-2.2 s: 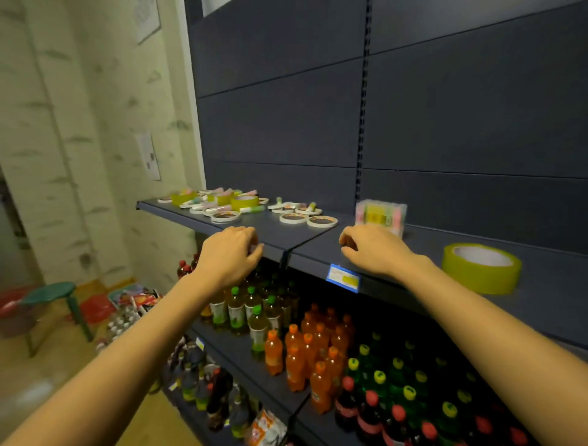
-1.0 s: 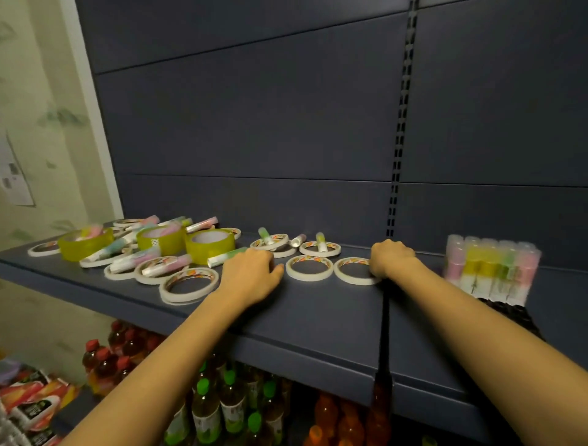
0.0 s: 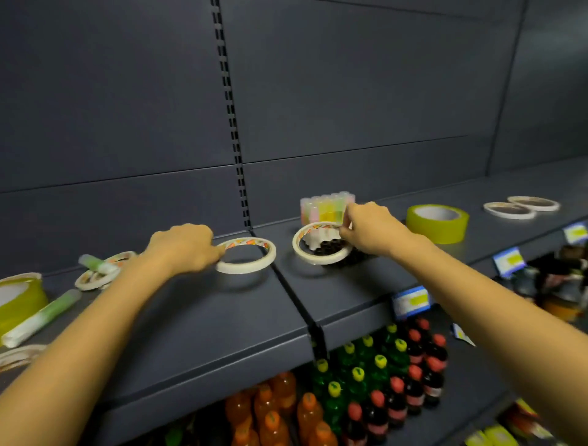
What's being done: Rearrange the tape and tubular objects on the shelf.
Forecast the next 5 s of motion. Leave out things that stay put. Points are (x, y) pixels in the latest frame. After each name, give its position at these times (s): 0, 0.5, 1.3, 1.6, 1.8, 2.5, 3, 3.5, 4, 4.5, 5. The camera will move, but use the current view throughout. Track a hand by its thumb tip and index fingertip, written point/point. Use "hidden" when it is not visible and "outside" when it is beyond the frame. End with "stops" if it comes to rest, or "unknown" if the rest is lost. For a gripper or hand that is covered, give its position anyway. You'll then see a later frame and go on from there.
thin white tape roll: (322, 243) (529, 233) outside (562, 193) (538, 195) hidden hidden hidden hidden hidden hidden
thin white tape roll: (244, 255) (427, 234) (489, 207) (481, 217) (476, 219) (504, 208) stops
yellow glue stick: (183, 245) (183, 245) (183, 245) (183, 245) (183, 245) (183, 245) (183, 245) (183, 245) (183, 245) (172, 237) (210, 219)
left hand: (224, 243)/(204, 257) (428, 223)/(407, 237) (500, 195)/(491, 200) (491, 200)/(485, 205) (491, 192)/(474, 203) (466, 204)/(451, 208) (445, 291)/(430, 308) (295, 341)/(265, 352) (162, 274)/(143, 282) (133, 238)/(117, 246) (165, 235)/(140, 244)
right hand: (340, 225)/(347, 221) (553, 214)/(557, 212) outside (574, 182)/(576, 182) (549, 184)/(549, 184) (485, 192)/(470, 192) (433, 246)/(413, 244) (323, 264)/(308, 263) (214, 235)/(208, 235) (170, 242)/(177, 224) (191, 211)/(198, 193)

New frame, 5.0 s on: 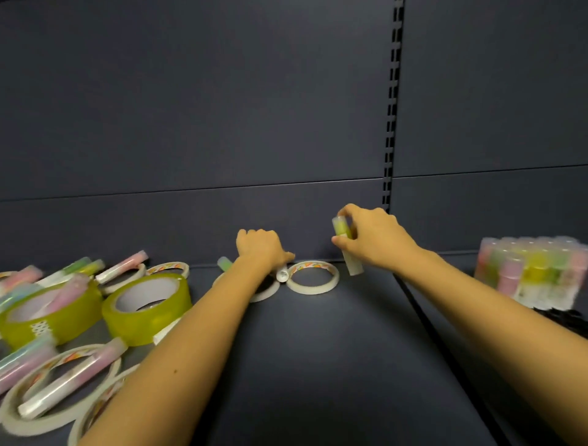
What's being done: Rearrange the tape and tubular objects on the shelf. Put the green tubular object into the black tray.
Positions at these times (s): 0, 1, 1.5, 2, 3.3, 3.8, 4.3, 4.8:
yellow glue stick: (347, 246) (579, 258) (568, 272) (549, 283) stops
pink glue stick: (282, 273) (544, 275) (565, 296) (544, 291) (526, 288) (526, 288) (526, 288) hidden
thin white tape roll: (312, 277) (312, 277) (312, 277) (312, 277) (311, 278) (320, 268) (329, 274) (421, 272)
thin white tape roll: (242, 279) (242, 279) (242, 279) (242, 279) (242, 279) (240, 279) (225, 260) (280, 231)
left hand: (293, 250)/(269, 256) (552, 253)/(529, 250) (569, 282)/(554, 273) (567, 265)/(521, 246) (203, 268)/(193, 274) (221, 274)/(206, 275) (208, 246)/(194, 261) (256, 222)/(236, 234)
right hand: (330, 233)/(337, 212) (574, 242)/(573, 211) (563, 269)/(570, 243) (551, 270)/(561, 244) (324, 267)/(343, 269) (339, 251)/(359, 264) (350, 257)/(371, 273) (445, 250)/(471, 269)

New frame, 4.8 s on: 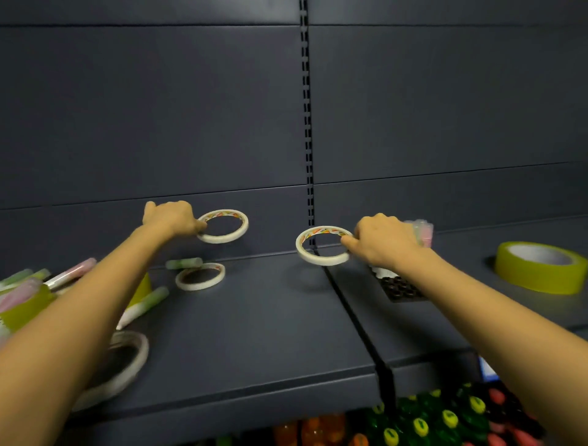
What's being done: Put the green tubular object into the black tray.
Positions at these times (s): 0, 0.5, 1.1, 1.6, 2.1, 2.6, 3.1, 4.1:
thin white tape roll: (324, 246) (527, 255) outside outside outside stops
thin white tape roll: (222, 225) (430, 235) outside outside stops
green glue stick: (142, 307) (142, 307) (142, 307) (142, 307) (142, 307) (142, 307) (142, 307) (154, 300)
left hand: (203, 221)/(186, 231) (403, 225)/(390, 249) outside outside outside outside (510, 433)/outside (161, 301)/(149, 294)
right hand: (340, 229)/(358, 241) (561, 239)/(576, 251) outside outside outside outside (509, 305)/(483, 303) (230, 262)/(227, 262)

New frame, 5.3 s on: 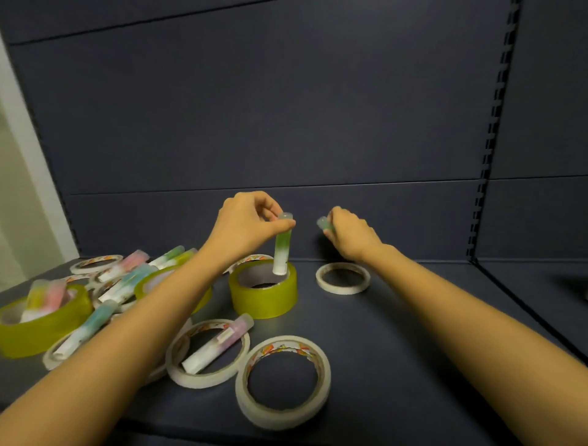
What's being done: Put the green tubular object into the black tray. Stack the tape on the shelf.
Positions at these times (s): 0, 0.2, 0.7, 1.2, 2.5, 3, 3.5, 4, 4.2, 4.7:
green glue stick: (325, 224) (378, 233) outside outside outside stops
green glue stick: (282, 245) (327, 245) (543, 252) outside outside stops
thin white tape roll: (343, 278) (343, 278) (343, 278) (343, 278) (343, 278) (343, 278) (338, 277) (384, 292) (461, 299) outside
thin white tape roll: (283, 378) (283, 378) (283, 378) (283, 378) (283, 378) (283, 378) (283, 378) (304, 356) (368, 323) outside
left hand: (297, 221)/(285, 220) (342, 223)/(330, 220) (581, 227)/(556, 218) outside (587, 237)/(564, 221) (297, 284)/(288, 301) (246, 332)/(202, 376) (278, 330)/(245, 356) (334, 298)/(313, 326) outside
right hand: (325, 225)/(334, 220) (372, 217)/(377, 200) outside outside outside (444, 267)/(439, 269) (352, 273)/(367, 277) (398, 275)/(439, 293) (484, 283)/(525, 303) outside

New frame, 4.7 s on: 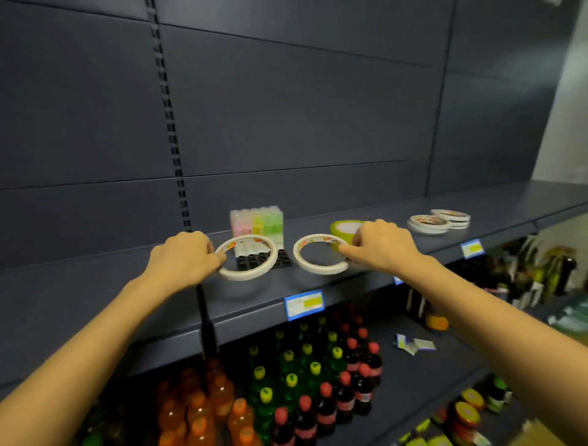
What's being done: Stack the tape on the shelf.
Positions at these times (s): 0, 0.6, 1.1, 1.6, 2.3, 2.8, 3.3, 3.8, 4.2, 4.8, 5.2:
thin white tape roll: (322, 254) (479, 243) (494, 215) (452, 211) stops
thin white tape roll: (246, 257) (406, 233) (428, 216) stops
thin white tape roll: outside outside outside outside outside outside outside outside outside (41, 315) (189, 296)
pink glue stick: outside outside outside outside outside outside outside outside outside outside (102, 267)
left hand: (223, 249)/(208, 267) (391, 222)/(375, 236) (413, 209)/(408, 215) (415, 207)/(400, 215) (392, 235)/(379, 238) (303, 315)/(279, 329) outside outside outside outside (85, 258)/(74, 249)
right hand: (336, 241)/(356, 250) (493, 235)/(522, 251) (506, 208)/(523, 222) (460, 203)/(471, 211) (416, 216)/(408, 220) (330, 269)/(313, 268) (127, 352)/(113, 352) outside outside (67, 292)/(77, 295) (211, 278)/(217, 283)

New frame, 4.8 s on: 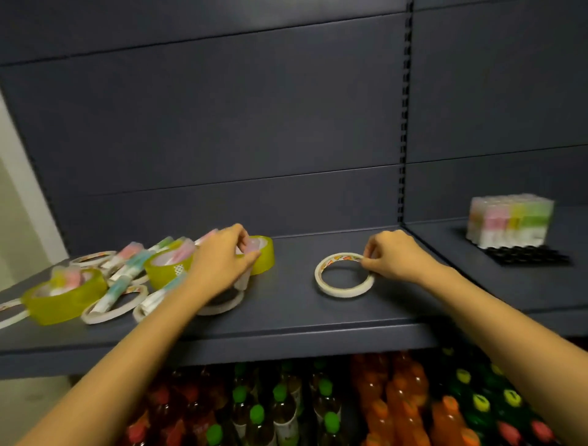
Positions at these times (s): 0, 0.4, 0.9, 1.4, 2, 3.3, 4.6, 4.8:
thin white tape roll: (345, 275) (479, 281) outside outside outside outside hidden hidden
pink glue stick: (246, 262) (392, 242) (494, 229) (483, 228) hidden hidden hidden hidden
left hand: (256, 243)/(247, 244) (401, 232)/(395, 223) (518, 220)/(506, 211) (516, 209)/(492, 209) outside/(583, 177) outside (154, 332)/(141, 338) (146, 300)/(141, 305)
right hand: (360, 260)/(364, 264) (503, 266)/(506, 273) outside outside outside outside (234, 280)/(249, 284) (231, 280)/(238, 279)

